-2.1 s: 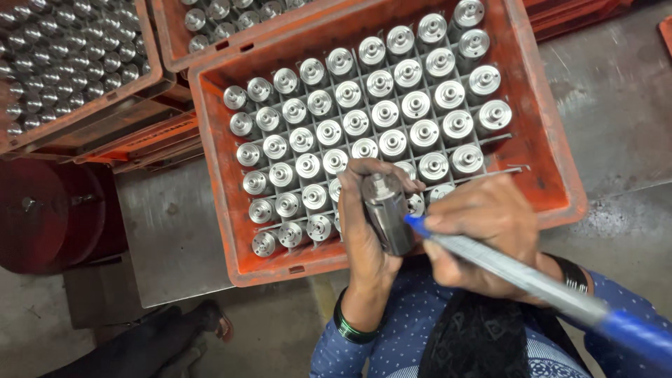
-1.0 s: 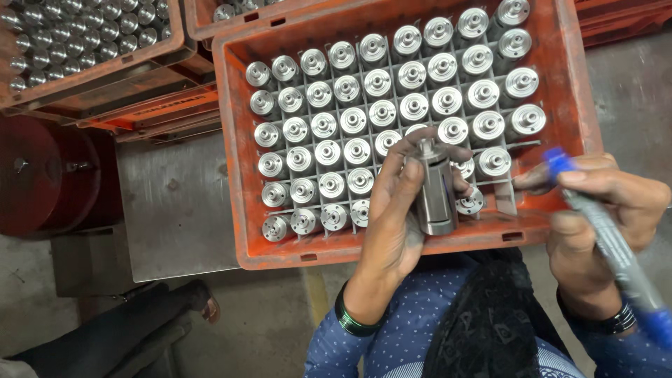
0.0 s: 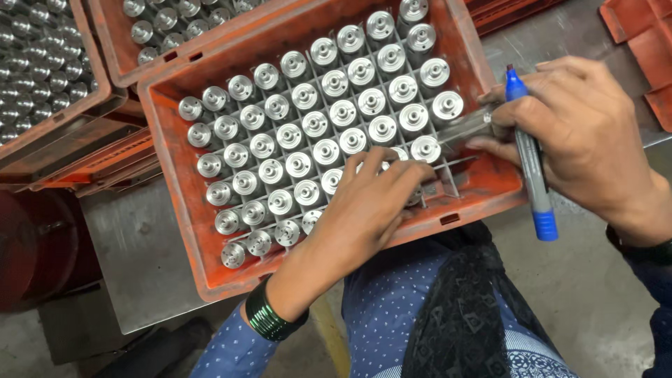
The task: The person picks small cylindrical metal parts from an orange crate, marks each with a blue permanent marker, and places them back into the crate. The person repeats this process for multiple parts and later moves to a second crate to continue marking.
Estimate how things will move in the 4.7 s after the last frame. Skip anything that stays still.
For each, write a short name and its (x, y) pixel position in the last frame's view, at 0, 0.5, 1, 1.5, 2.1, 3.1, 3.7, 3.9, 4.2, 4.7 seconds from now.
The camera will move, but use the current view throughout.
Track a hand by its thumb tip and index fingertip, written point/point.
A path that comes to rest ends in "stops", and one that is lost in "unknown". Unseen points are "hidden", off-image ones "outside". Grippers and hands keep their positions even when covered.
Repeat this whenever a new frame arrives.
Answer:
blue permanent marker: (530, 155) (533, 154) (515, 228) (516, 223) (501, 264) (535, 204) (563, 196) (582, 174) (518, 240) (496, 263)
cylindrical metal part: (413, 193) (419, 194) (351, 199) (352, 207) (358, 210) (433, 186) (472, 176) (468, 171) stops
cylindrical metal part: (377, 202) (377, 202) (377, 202) (377, 202) (377, 202) hidden (370, 210) (339, 220) (368, 198) (363, 207)
left hand: (405, 204)/(426, 164) (403, 204)/(425, 173) (317, 160)/(370, 153) (318, 171)/(363, 166) (314, 172)/(359, 163) (409, 182)/(393, 135) (358, 245)/(362, 200) (304, 192)/(372, 172) (328, 171)/(366, 155) (346, 177)/(359, 165)
right hand: (479, 155)/(503, 121) (476, 152)/(495, 112) (452, 195)/(488, 159) (440, 217)/(452, 198) (407, 236)/(415, 220) (455, 195)/(486, 146) (499, 181)/(516, 149) (513, 175)/(537, 148) (451, 208)/(476, 178) (404, 224)/(423, 211)

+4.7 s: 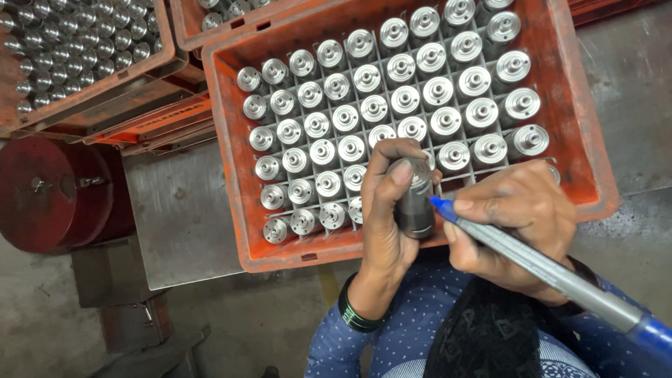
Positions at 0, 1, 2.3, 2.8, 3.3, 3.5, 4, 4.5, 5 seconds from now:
blue permanent marker: (556, 276) (593, 242) (548, 211) (587, 203) (559, 276) (552, 298) (537, 306) (593, 247) (615, 212)
cylindrical metal part: (415, 200) (436, 195) (493, 191) (498, 183) stops
cylindrical metal part: hidden hidden (340, 188) (407, 191) (410, 199) (409, 201) (407, 196) (436, 190) (458, 197)
left hand: (400, 167)/(413, 156) (442, 173)/(425, 156) (352, 196)/(317, 142) (375, 147)/(411, 144) (391, 165)/(405, 153) (400, 170)/(404, 155) (379, 159)/(401, 153) (450, 184)/(421, 161) (469, 214)/(470, 180)
right hand: (454, 223)/(481, 212) (500, 216)/(528, 196) (493, 211)/(511, 174) (521, 175)/(556, 140) (475, 234)/(500, 218) (443, 235)/(470, 220) (441, 246)/(460, 230) (510, 231)/(531, 200) (545, 189)/(583, 173)

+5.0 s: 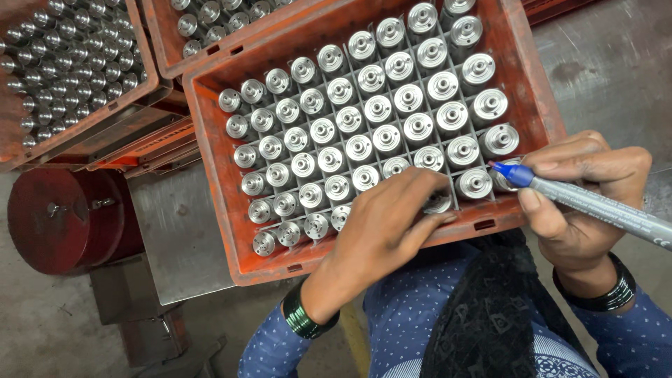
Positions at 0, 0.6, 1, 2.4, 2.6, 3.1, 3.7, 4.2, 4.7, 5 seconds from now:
blue permanent marker: (593, 205) (589, 198) (584, 198) (547, 281) (530, 299) (561, 265) (566, 203) (567, 194) (570, 215) (569, 223)
cylindrical metal part: (341, 217) (354, 217) (312, 204) (400, 201) (400, 200) (410, 199) stops
cylindrical metal part: (316, 226) (316, 226) (316, 226) (316, 226) (316, 226) (316, 226) (326, 223) (272, 222) (387, 193) (374, 195)
left hand: (449, 216)/(446, 182) (363, 228)/(352, 190) (284, 183)/(291, 139) (359, 155)/(399, 155) (372, 158)/(397, 153) (408, 183)/(390, 162) (344, 228)/(315, 192) (258, 231)/(226, 184) (346, 155)/(391, 146) (336, 157)/(375, 157)
right hand: (523, 185)/(559, 167) (530, 184)/(558, 171) (529, 183)/(563, 172) (434, 231)/(447, 217) (427, 236)/(446, 226) (467, 225)/(479, 212) (504, 187)/(539, 174) (517, 184)/(539, 173) (501, 189)/(532, 175) (492, 184)/(524, 177)

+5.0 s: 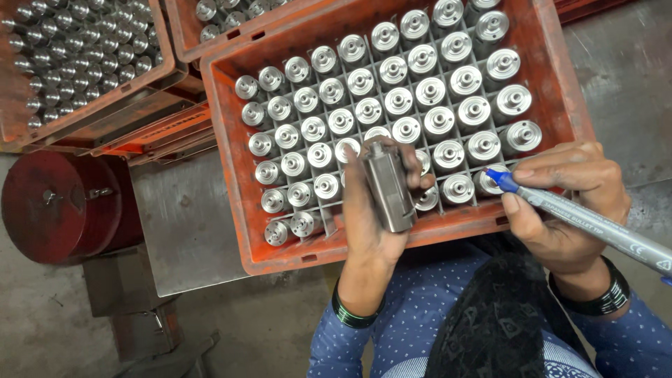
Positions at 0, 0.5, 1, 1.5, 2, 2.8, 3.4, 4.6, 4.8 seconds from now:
blue permanent marker: (588, 223) (550, 288) (544, 281) (526, 289) (561, 241) (562, 227) (559, 227) (519, 274) (520, 281)
cylindrical metal part: (390, 189) (398, 199) (399, 199) (390, 203) stops
cylindrical metal part: (303, 224) (303, 224) (303, 224) (303, 224) (307, 223) (254, 224) (385, 187) (389, 200) (386, 204)
left hand: (351, 149)/(391, 151) (385, 172)/(391, 158) (354, 157)/(397, 155) (360, 164)/(374, 160) (344, 219)/(314, 187) (260, 216)/(263, 168) (346, 150)/(390, 137) (352, 161)/(386, 159) (344, 157)/(383, 162)
right hand: (509, 182)/(543, 175) (443, 224)/(467, 216) (437, 227)/(452, 218) (433, 230)/(449, 222) (472, 207)/(491, 192) (485, 197)/(513, 183) (482, 195)/(509, 184) (421, 230)/(432, 218) (420, 229)/(434, 220)

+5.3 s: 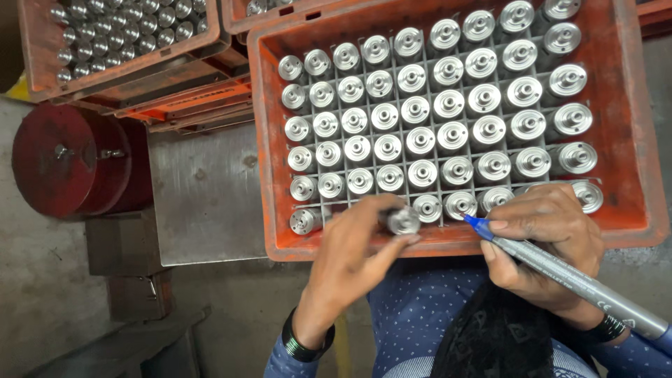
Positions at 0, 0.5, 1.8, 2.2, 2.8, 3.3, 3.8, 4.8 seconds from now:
blue permanent marker: (572, 278) (571, 264) (577, 260) (550, 296) (562, 281) (615, 208) outside (577, 231)
cylindrical metal part: (303, 222) (309, 218) (413, 193) (415, 203) (422, 199) (379, 192) (365, 214) (360, 214)
left hand: (414, 235)/(400, 204) (321, 229)/(305, 190) (389, 157)/(404, 145) (398, 168)/(410, 161) (379, 155)/(418, 159) (394, 205)/(363, 179) (365, 216)/(337, 195) (499, 237)/(506, 227)
right hand: (481, 235)/(510, 224) (499, 232)/(515, 219) (486, 224)/(508, 213) (448, 235)/(464, 228) (456, 231)/(469, 222) (565, 199)/(586, 183) (626, 164)/(622, 142) (610, 234)/(580, 237)

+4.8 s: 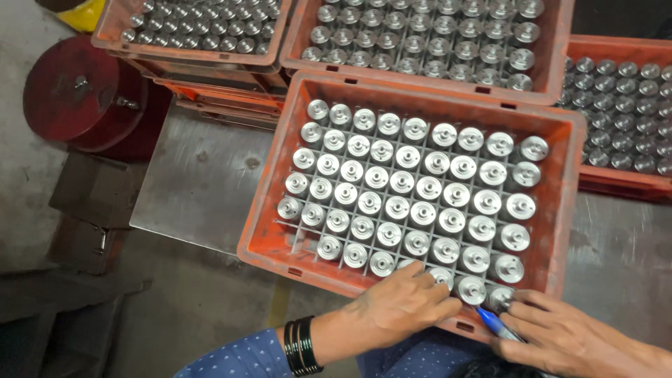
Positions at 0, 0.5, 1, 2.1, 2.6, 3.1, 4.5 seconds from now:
blue permanent marker: (506, 334) outside (625, 254) (559, 374) (585, 370) outside outside
orange crate of metal parts: (416, 189) (413, 234) (399, 235) (412, 283) (453, 300) outside outside
cylindrical metal part: (509, 269) (554, 295) (530, 277) outside outside outside outside
cylindrical metal part: (502, 298) (565, 334) (544, 317) outside outside outside outside
cylindrical metal part: (471, 290) (519, 325) (502, 313) outside outside outside outside
cylindrical metal part: (440, 279) (484, 321) (469, 314) outside outside outside outside
cylindrical metal part: (408, 268) (452, 320) (440, 316) (401, 366) hidden hidden outside
cylindrical metal part: (382, 264) (422, 323) (414, 319) (377, 347) hidden hidden outside
cylindrical metal part: (355, 255) (389, 321) (383, 321) hidden hidden hidden hidden
cylindrical metal part: (329, 248) (343, 307) (336, 308) hidden hidden hidden hidden
left hand: (436, 313)/(444, 306) (458, 349)/(477, 339) (403, 324)/(375, 294) (307, 201)/(314, 180) (361, 230)/(361, 213) (475, 337)/(466, 315) outside
right hand: (531, 347)/(507, 340) (565, 369)/(552, 363) (576, 257)/(581, 213) (525, 356)/(561, 321) (557, 359)/(570, 334) outside outside

